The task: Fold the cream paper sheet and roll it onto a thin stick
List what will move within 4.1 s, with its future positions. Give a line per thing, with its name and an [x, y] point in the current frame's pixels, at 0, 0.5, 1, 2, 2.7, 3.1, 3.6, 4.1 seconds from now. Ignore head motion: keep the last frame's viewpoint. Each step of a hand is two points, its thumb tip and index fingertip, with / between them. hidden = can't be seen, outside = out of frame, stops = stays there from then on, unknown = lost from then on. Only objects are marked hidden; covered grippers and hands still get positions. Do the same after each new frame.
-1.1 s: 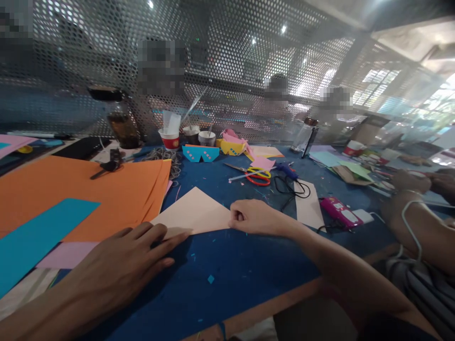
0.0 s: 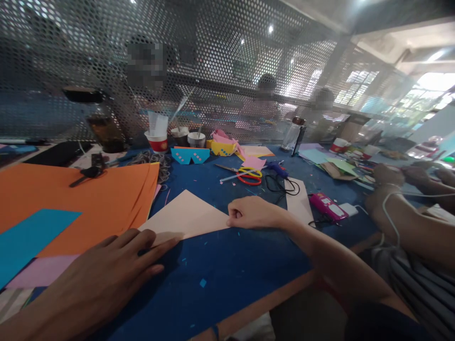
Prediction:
left hand: [157, 259]/[180, 237] [156, 260]/[180, 238] [155, 260]/[178, 239] [161, 258]/[183, 241] [165, 260]/[183, 241] [168, 257]/[182, 241] [168, 257]/[182, 241] [164, 257]/[184, 239]
right hand: [230, 223]/[238, 223] [229, 224]/[240, 221] [232, 206]/[242, 210] [228, 224]/[232, 223] [188, 237]/[197, 233] [192, 235]/[195, 233] [199, 234]/[202, 231] [211, 232]/[210, 230]

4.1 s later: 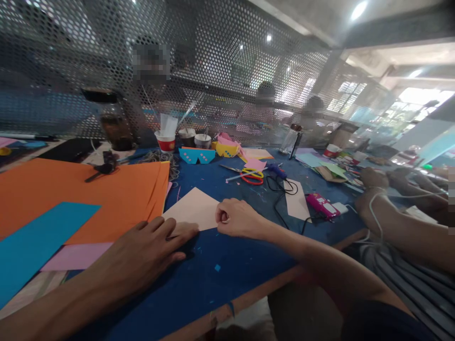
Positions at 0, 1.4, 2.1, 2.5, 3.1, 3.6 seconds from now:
left hand: [176, 249]/[194, 233] [178, 248]/[196, 233] [178, 247]/[196, 232] [179, 246]/[196, 232] [178, 237]/[187, 231] [190, 225]/[179, 232]
right hand: [220, 226]/[219, 224] [236, 223]/[232, 221] [246, 219]/[239, 218] [248, 215]/[240, 217] [205, 227]/[202, 227] [204, 227]/[201, 227]

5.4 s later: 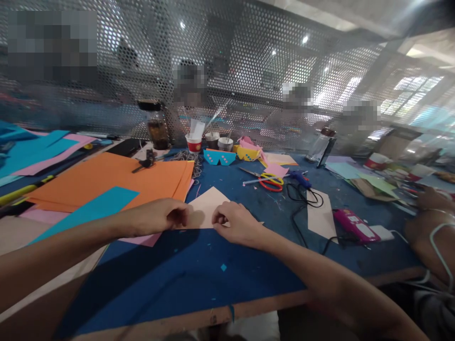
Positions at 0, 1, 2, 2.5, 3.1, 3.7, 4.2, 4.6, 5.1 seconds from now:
left hand: [187, 225]/[181, 228] [179, 223]/[169, 224] [168, 224]/[169, 222] [154, 227]/[165, 226] [168, 224]/[166, 224] [167, 224]/[166, 223] [153, 222]/[164, 222] [179, 224]/[180, 222] [178, 227]/[180, 230]

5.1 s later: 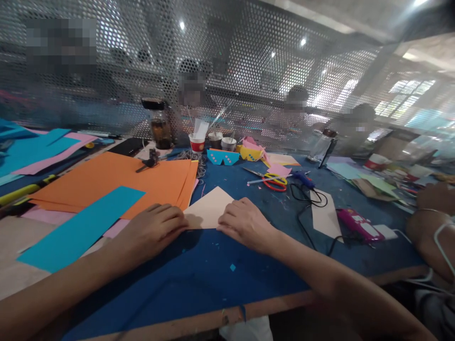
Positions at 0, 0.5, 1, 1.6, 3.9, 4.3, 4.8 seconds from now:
cream paper sheet: [215, 210] [215, 211] [214, 211] [214, 213] [226, 198] stops
left hand: [185, 227]/[186, 230] [189, 227]/[189, 227] [187, 225]/[188, 226] [188, 230]/[190, 231] [203, 209]/[204, 214] stops
right hand: [217, 228]/[221, 226] [218, 226]/[222, 225] [214, 229]/[218, 223] [216, 231]/[219, 229] [228, 214]/[231, 212] [231, 213]/[233, 214] [233, 210]/[236, 212]

